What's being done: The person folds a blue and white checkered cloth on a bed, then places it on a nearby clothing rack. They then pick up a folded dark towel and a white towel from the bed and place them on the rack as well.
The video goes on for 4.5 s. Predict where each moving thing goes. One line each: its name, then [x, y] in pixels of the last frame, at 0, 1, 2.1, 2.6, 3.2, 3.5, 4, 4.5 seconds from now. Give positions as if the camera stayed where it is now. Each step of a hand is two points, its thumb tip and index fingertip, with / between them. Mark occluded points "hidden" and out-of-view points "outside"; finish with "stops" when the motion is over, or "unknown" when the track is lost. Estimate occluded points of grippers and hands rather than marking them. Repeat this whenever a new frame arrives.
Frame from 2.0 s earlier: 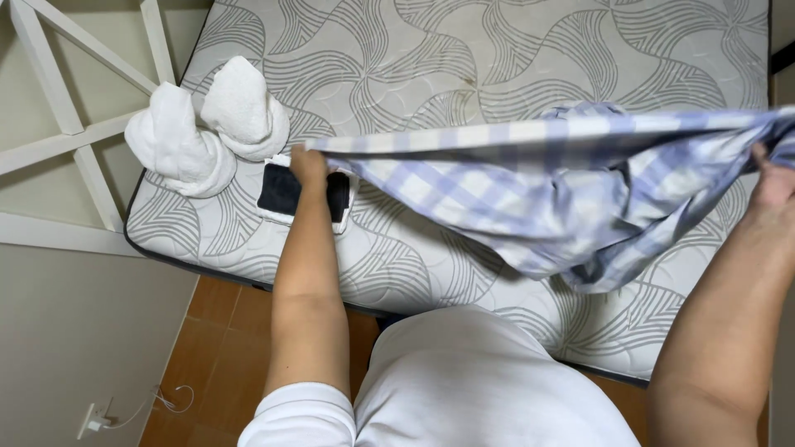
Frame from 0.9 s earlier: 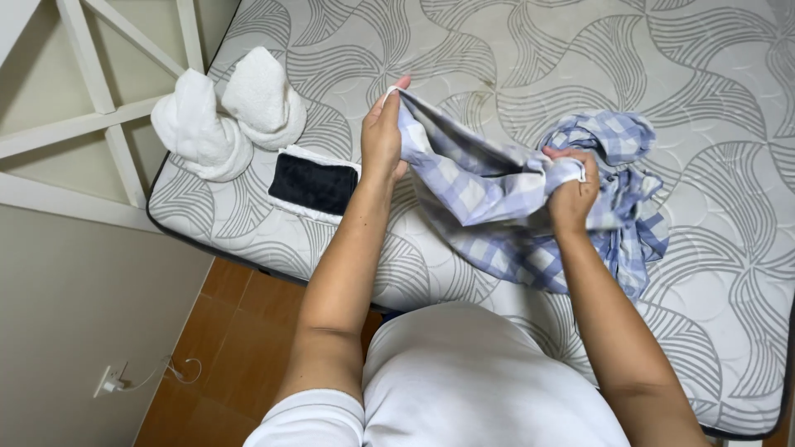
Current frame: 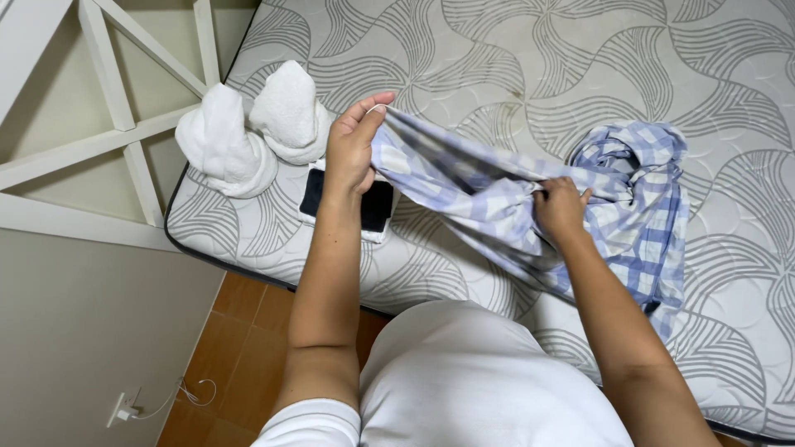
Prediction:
blue and white checkered cloth: [540, 217] [547, 242] [562, 230] [574, 234] [579, 240] [580, 237] [579, 215] [559, 201]
left hand: [381, 108]/[390, 96] [496, 198]/[498, 150] [425, 170]/[432, 153] [475, 197]/[465, 175] [475, 201]/[473, 207] [451, 185]/[440, 205] [470, 213]/[464, 217] [488, 221]/[467, 223]
right hand: [536, 193]/[541, 184] [519, 192]/[520, 187] [565, 239]/[563, 225] [557, 242]/[561, 240] [603, 296]/[615, 276] [676, 261]/[689, 250] [592, 186]/[594, 169] [568, 191]/[572, 163]

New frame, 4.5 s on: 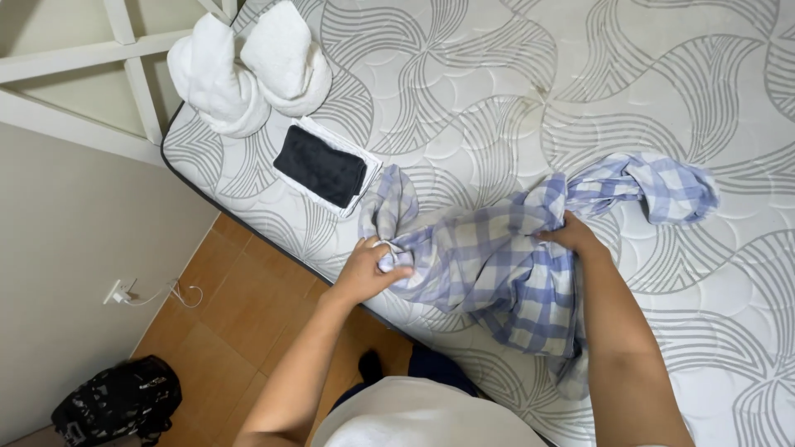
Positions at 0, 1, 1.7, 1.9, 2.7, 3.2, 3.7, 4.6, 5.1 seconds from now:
blue and white checkered cloth: [509, 255] [533, 251] [525, 285] [533, 292] [550, 270] [540, 277] [648, 100] [611, 184] [623, 229]
left hand: [407, 269]/[389, 262] [401, 180]/[413, 176] [464, 208]/[482, 225] [473, 284]/[480, 290] [508, 274]/[501, 220] [503, 277]/[492, 265] [586, 128]/[587, 108] [501, 188]/[499, 190] [515, 266]/[512, 257]
right hand: [536, 237]/[554, 205] [660, 261]/[650, 256] [512, 341]/[497, 342] [505, 321]/[502, 319] [561, 295]/[595, 258] [553, 289]/[601, 256] [682, 104]/[748, 69] [663, 319]/[685, 311] [500, 313]/[543, 273]

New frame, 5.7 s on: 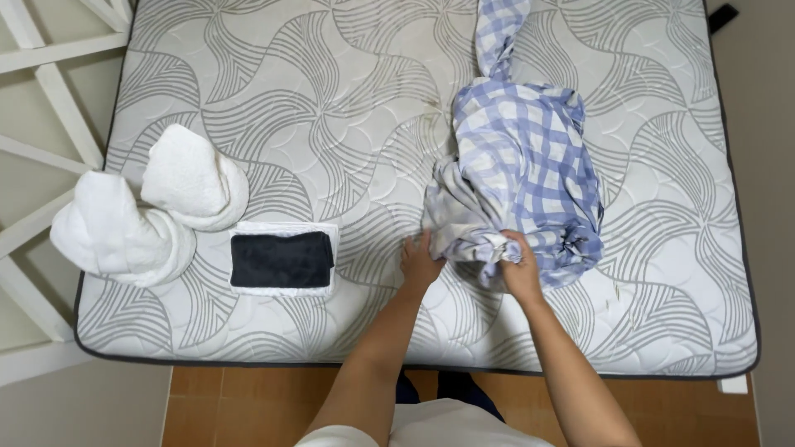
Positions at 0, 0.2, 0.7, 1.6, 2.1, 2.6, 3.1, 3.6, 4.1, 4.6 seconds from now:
blue and white checkered cloth: [515, 174] [517, 169] [495, 196] [504, 194] [497, 187] [510, 187] [537, 223] [545, 223] [547, 199] [596, 165]
left hand: [445, 260]/[427, 227] [413, 226]/[410, 217] [384, 247]/[391, 236] [495, 250]/[499, 247] [528, 278]/[512, 252] [567, 247]/[555, 234] [620, 283]/[611, 252] [611, 303]/[628, 294] [666, 284]/[667, 251] [553, 200]/[551, 195]
right hand: [499, 255]/[499, 236] [519, 254]/[531, 227] [460, 318]/[451, 300] [566, 284]/[579, 277] [565, 253]/[581, 260] [633, 218]/[622, 211] [676, 267]/[636, 263] [643, 229]/[592, 235] [649, 138]/[646, 127] [617, 165]/[613, 158]

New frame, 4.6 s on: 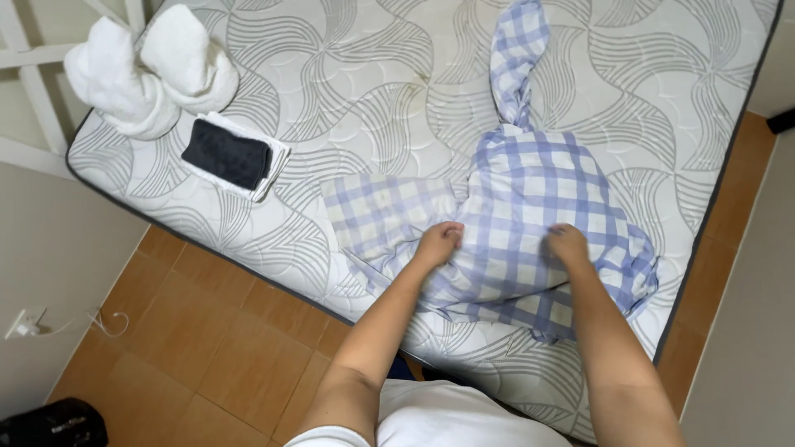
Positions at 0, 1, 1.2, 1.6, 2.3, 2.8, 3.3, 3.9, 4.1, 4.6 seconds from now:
blue and white checkered cloth: [522, 223] [523, 253] [515, 251] [494, 244] [494, 241] [482, 230] [470, 240] [455, 212] [419, 180] [405, 207]
left hand: [457, 233]/[462, 228] [457, 213]/[457, 206] [461, 222]/[454, 209] [443, 222]/[439, 228] [404, 257]/[399, 256] [403, 304]/[402, 296] [458, 210]/[456, 216] [439, 130]/[445, 117] [434, 122]/[441, 107] [413, 175]/[427, 151]
right hand: [548, 235]/[551, 228] [484, 191]/[485, 178] [490, 206]/[492, 184] [550, 185]/[564, 176] [529, 257]/[535, 265] [478, 197]/[500, 172] [488, 250]/[491, 246] [514, 262]/[516, 259] [448, 221]/[473, 201] [432, 221]/[435, 213]

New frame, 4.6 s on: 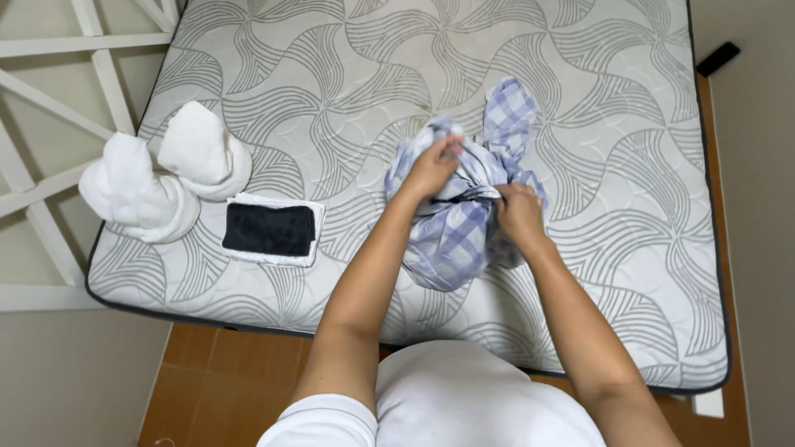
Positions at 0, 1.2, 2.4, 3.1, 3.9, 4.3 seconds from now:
blue and white checkered cloth: [462, 199] [499, 176] [504, 125] [490, 183] [504, 160] [540, 132]
left hand: [458, 167]/[462, 141] [496, 195]/[499, 160] [438, 48]/outside [447, 263]/[434, 219] [459, 173]/[475, 163] [403, 147]/[422, 129]
right hand: [497, 199]/[494, 192] [624, 124]/[621, 131] [640, 95]/[659, 86] [492, 263]/[497, 276] [575, 176]/[550, 171] [640, 116]/[615, 96]

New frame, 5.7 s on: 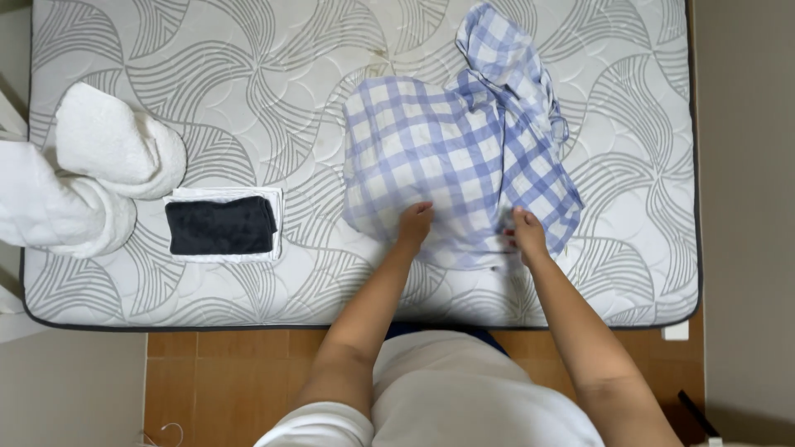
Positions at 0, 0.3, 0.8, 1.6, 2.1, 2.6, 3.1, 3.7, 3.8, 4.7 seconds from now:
blue and white checkered cloth: [460, 161] [451, 158] [446, 171] [458, 199] [466, 160] [456, 163] [448, 181] [448, 195] [445, 198] [432, 135]
left hand: [431, 210]/[432, 203] [453, 173]/[450, 165] [460, 113]/[466, 98] [489, 90]/[494, 97] [411, 110]/[413, 105] [388, 151]/[370, 137] [398, 174]/[378, 135] [392, 176]/[368, 148] [385, 170]/[372, 160] [381, 186]/[375, 157]
right hand: [517, 209]/[508, 212] [510, 150]/[518, 148] [482, 140]/[492, 117] [509, 157]/[496, 160] [519, 116]/[528, 98] [468, 156]/[472, 143] [463, 141]/[461, 126] [465, 150]/[479, 123] [461, 149]/[469, 139] [509, 174]/[517, 157]

